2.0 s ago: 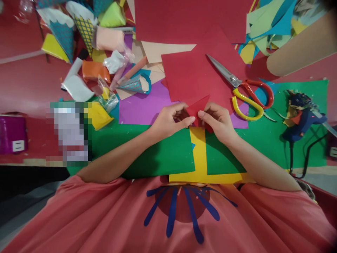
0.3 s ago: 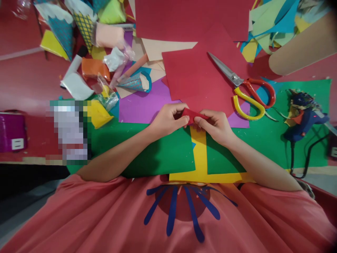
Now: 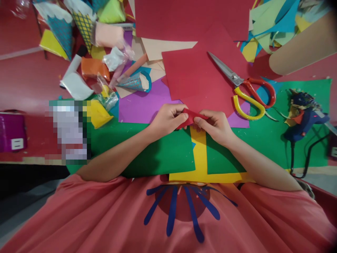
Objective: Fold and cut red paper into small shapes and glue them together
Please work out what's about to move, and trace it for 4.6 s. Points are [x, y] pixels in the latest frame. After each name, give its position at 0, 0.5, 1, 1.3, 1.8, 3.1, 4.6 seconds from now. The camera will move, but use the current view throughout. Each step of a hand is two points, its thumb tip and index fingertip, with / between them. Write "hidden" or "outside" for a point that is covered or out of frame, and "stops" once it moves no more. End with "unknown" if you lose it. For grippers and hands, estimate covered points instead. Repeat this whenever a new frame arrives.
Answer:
small folded red paper triangle: [192, 117] [191, 118] [191, 120] [201, 114] [197, 112] [205, 117] [198, 113]
left hand: [186, 115]/[187, 121] [185, 114]/[184, 119] [185, 113]/[184, 120] [190, 117]/[185, 123] [197, 116]/[188, 119] [195, 121]/[200, 116] [203, 116]/[191, 118]
right hand: [191, 119]/[196, 126] [190, 119]/[196, 127] [193, 120]/[199, 126] [203, 104]/[206, 114] [194, 114]/[202, 118] [202, 109]/[201, 116] [199, 112]/[203, 117]

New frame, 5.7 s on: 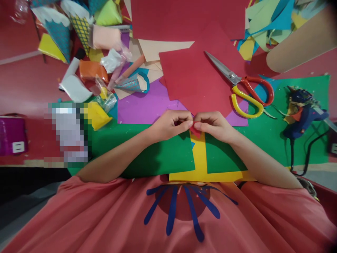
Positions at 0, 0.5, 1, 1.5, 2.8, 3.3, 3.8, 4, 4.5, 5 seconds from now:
small folded red paper triangle: [195, 128] [203, 128] [201, 126] [198, 117] [202, 98] [214, 76] stops
notched red paper piece: [183, 76] [183, 76] [183, 76] [183, 76] [183, 77] [187, 92] [190, 100] [188, 101] [193, 99] [193, 80]
left hand: [198, 124]/[184, 130] [197, 123]/[194, 131] [195, 118]/[188, 127] [185, 116]/[185, 122] [180, 102]/[183, 85] [188, 112]/[191, 107] [190, 119]/[193, 112] [186, 110]/[182, 94] [184, 105]/[182, 106] [174, 97]/[168, 84]
right hand: [193, 124]/[199, 132] [204, 121]/[204, 130] [206, 118]/[206, 128] [197, 111]/[204, 113] [204, 105]/[200, 102] [210, 96]/[204, 94] [199, 109]/[193, 98] [198, 109]/[195, 102] [204, 110]/[198, 98] [204, 105]/[224, 73]

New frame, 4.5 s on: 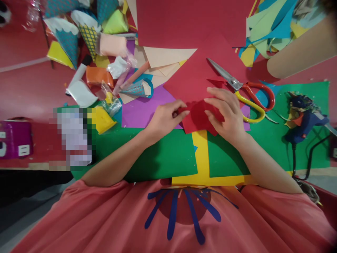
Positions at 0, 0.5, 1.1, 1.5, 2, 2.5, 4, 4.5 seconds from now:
notched red paper piece: [196, 104] [197, 87] [218, 84] [194, 119] [197, 117] [198, 117] [199, 120] [201, 115]
left hand: [187, 110]/[184, 111] [178, 103]/[172, 90] [166, 96]/[169, 63] [187, 134]/[192, 134] [192, 138]/[192, 137] [189, 138]/[192, 137] [190, 134]/[196, 119] [202, 145]/[205, 126]
right hand: [207, 115]/[201, 104] [207, 110]/[227, 80] [213, 103]/[214, 114] [204, 114]/[211, 119] [213, 148]/[203, 139] [214, 142]/[208, 130] [204, 119]/[207, 125] [205, 115]/[207, 120]

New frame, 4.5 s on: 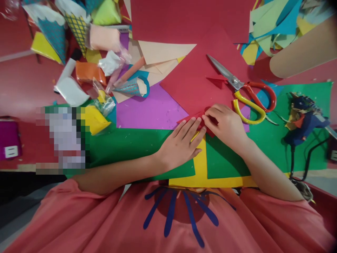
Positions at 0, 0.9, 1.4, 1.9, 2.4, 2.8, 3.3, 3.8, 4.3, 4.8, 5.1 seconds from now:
left hand: [201, 147]/[204, 127] [202, 148]/[205, 128] [202, 149]/[205, 128] [203, 149]/[206, 128] [202, 149]/[206, 127] [202, 149]/[206, 127] [203, 148]/[205, 127] [202, 149]/[203, 129] [202, 149]/[204, 129] [201, 148]/[199, 128] [197, 145]/[195, 128]

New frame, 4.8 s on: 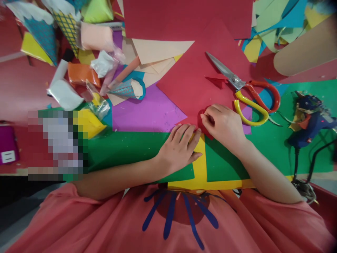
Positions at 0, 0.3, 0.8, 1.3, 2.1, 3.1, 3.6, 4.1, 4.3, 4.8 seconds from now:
left hand: [200, 150]/[198, 130] [196, 148]/[194, 131] [195, 149]/[199, 131] [200, 148]/[212, 133] [183, 147]/[182, 125] [192, 130]/[183, 127] [190, 124]/[183, 121] [191, 124]/[183, 122] [192, 125]/[183, 122] [193, 124]/[190, 113]
right hand: [204, 114]/[206, 119] [204, 114]/[205, 119] [204, 114]/[205, 119] [202, 116]/[208, 121] [206, 128]/[206, 122] [209, 131]/[203, 125] unknown

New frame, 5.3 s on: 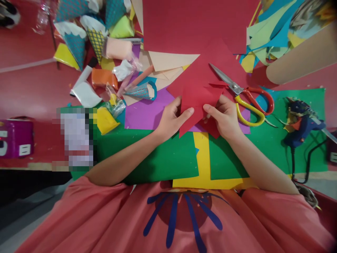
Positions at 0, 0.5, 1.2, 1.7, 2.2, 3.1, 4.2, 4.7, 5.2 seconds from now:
notched red paper piece: [200, 105] [199, 110] [198, 113] [196, 116] [197, 117] [200, 123] [199, 117] [198, 123] [197, 127]
left hand: [196, 107]/[193, 102] [197, 111]/[193, 106] [194, 109]/[195, 107] [186, 110]/[196, 104] [185, 104]/[192, 105] [190, 113]/[198, 115] [193, 110]/[186, 117] [194, 118]/[187, 124] [194, 118]/[186, 125]
right hand: [202, 104]/[204, 102] [199, 112]/[202, 109] [205, 108]/[202, 104] [207, 107]/[204, 103] [208, 108]/[204, 105] [202, 109]/[202, 114] [206, 106]/[206, 111] [201, 115]/[201, 119] [198, 118]/[200, 123]

